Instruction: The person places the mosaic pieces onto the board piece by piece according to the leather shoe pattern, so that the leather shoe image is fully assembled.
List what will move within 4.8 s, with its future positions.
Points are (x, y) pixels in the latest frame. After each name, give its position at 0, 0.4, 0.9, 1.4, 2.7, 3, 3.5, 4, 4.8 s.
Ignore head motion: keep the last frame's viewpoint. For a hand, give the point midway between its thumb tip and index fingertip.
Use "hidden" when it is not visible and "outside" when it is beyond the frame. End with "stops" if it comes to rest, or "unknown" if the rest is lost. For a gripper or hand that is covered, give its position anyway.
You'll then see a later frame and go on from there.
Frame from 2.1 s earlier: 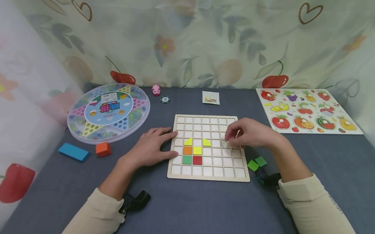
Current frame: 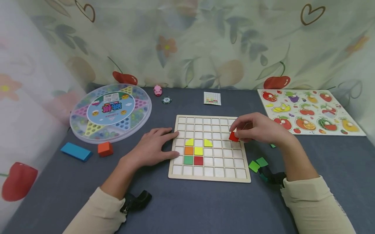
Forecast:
red square tile: (234, 136) (216, 146) (211, 158) (209, 161) stops
lime green square tile: (254, 166) (254, 166) (254, 166) (254, 166) (254, 166) (254, 166) (255, 161) (243, 151) (219, 160)
right hand: (231, 133) (214, 142) (208, 153) (208, 156) (243, 159) (249, 163) (250, 162) (238, 150) (217, 157)

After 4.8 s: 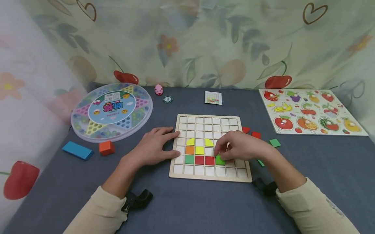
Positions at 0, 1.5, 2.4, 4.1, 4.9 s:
green square tile: (261, 162) (261, 162) (262, 161) (230, 162) (230, 161)
right hand: (218, 156) (240, 155) (257, 161) (228, 159) (226, 159)

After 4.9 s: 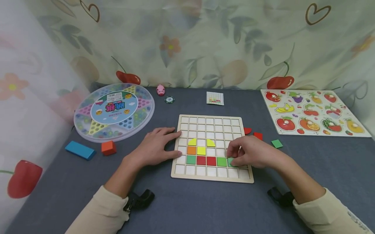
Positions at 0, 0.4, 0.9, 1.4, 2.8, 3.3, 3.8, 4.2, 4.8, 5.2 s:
green square tile: (277, 144) (277, 144) hidden hidden (283, 140) (269, 138) (246, 136) (228, 144) (211, 151) (211, 151)
right hand: (228, 160) (231, 160) (243, 154) (256, 146) (276, 143) (262, 136) (241, 135) (223, 142) (211, 148) (211, 149)

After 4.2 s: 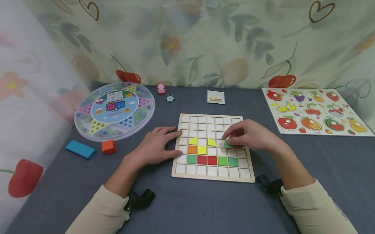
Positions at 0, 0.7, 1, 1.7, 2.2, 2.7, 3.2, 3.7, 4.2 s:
green square tile: (229, 144) (212, 150) stops
red square tile: (259, 135) (259, 135) (259, 135) hidden hidden (258, 134) (259, 135) (247, 133) (231, 137)
right hand: (224, 141) (211, 147) (212, 149) (223, 142) (248, 137) (254, 134) (256, 135) (245, 130) (229, 134)

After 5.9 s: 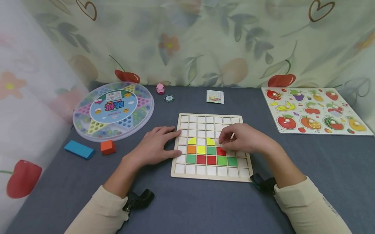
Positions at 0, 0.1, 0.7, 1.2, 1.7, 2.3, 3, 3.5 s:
red quarter-circle tile: (247, 129) (247, 129) (247, 129) (248, 129) (248, 130) (239, 129) (231, 151) (231, 152)
right hand: (221, 146) (223, 144) (243, 139) (248, 131) (245, 130) (236, 130) (227, 149) (227, 149)

